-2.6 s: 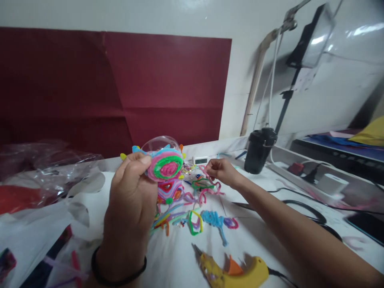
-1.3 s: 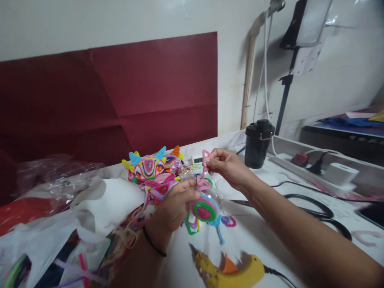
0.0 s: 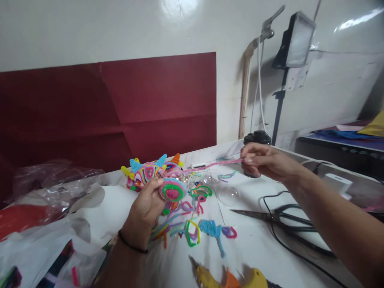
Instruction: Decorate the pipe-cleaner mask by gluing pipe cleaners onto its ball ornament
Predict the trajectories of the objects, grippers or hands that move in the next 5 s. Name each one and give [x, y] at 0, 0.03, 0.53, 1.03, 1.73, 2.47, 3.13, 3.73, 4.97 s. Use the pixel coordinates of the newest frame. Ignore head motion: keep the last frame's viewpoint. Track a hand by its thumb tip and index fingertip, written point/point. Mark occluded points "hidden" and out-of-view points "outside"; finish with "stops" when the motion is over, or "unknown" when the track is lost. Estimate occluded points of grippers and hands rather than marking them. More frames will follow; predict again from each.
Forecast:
clear ball ornament with colorful spiral: [172, 189] [172, 190] [180, 193] [176, 191] [206, 210] [206, 205] [202, 200] [206, 203] [187, 188]
long pink pipe cleaner: [215, 164] [216, 164] [223, 154] [225, 158] [231, 194] [230, 211] [228, 202] [229, 204] [230, 208]
left hand: [167, 180]/[163, 179] [166, 180]/[162, 178] [173, 182]/[170, 179] [170, 181]/[170, 172] [202, 205]/[205, 187] [204, 203]/[200, 192] [197, 195]/[192, 188] [203, 198]/[198, 193] [182, 183]/[180, 181]
right hand: [243, 161]/[243, 159] [246, 160]/[246, 159] [266, 164]/[253, 138] [265, 137]/[265, 144] [216, 176]/[215, 179] [211, 188]/[211, 193] [209, 184]/[209, 189] [211, 192]/[213, 195] [216, 187]/[208, 177]

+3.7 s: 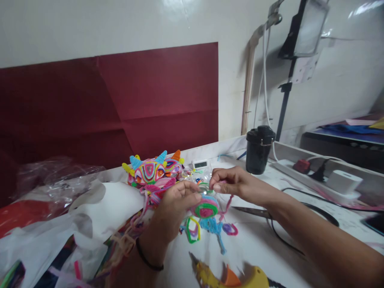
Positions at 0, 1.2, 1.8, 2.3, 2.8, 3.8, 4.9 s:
clear ball ornament with colorful spiral: [205, 200] [187, 185] [182, 183] [183, 182] [185, 180] [194, 182] [194, 182]
yellow hot glue gun: [228, 279] [228, 279] outside [236, 241] [245, 190] [245, 183] [245, 183]
left hand: [202, 196]/[197, 191] [182, 179]/[180, 177] [174, 179]/[175, 175] unknown
right hand: [211, 189]/[213, 192] [217, 184]/[208, 174] [241, 287]/[234, 287] unknown

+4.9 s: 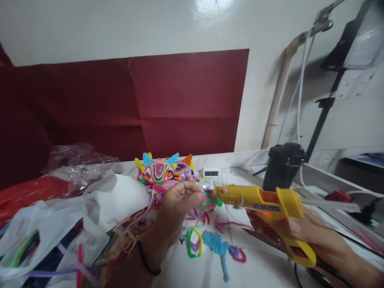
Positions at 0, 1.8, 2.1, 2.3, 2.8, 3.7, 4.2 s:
long pink pipe cleaner: [237, 224] [237, 224] [237, 224] [237, 224] [237, 224] [237, 224] [256, 220]
yellow hot glue gun: [270, 208] hidden hidden hidden outside outside outside
left hand: [202, 194]/[198, 193] [200, 199]/[198, 197] [201, 198]/[198, 196] [202, 198]/[198, 197] [197, 189]/[191, 188] stops

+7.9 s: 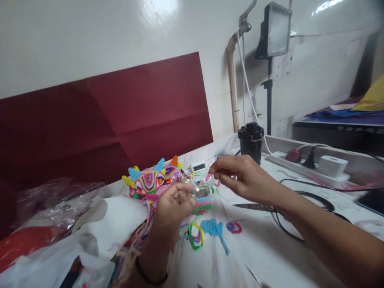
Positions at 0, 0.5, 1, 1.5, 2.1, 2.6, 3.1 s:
clear ball ornament with colorful spiral: [202, 196] [194, 191] [191, 190] [190, 190] [193, 188] [189, 188] [189, 186]
long pink pipe cleaner: [210, 178] [206, 183] [233, 210] [222, 203] [202, 187] [235, 203] [248, 202]
left hand: [196, 199]/[193, 192] [189, 194]/[184, 191] [184, 190]/[179, 189] [182, 189]/[177, 188] [186, 191]/[181, 190] [184, 190]/[179, 187] [185, 189]/[181, 186]
right hand: [218, 174]/[211, 178] [213, 181]/[208, 186] [208, 183]/[210, 191] [207, 185]/[208, 192] [208, 184]/[209, 192] [215, 195]/[219, 199] [225, 178]/[220, 179]

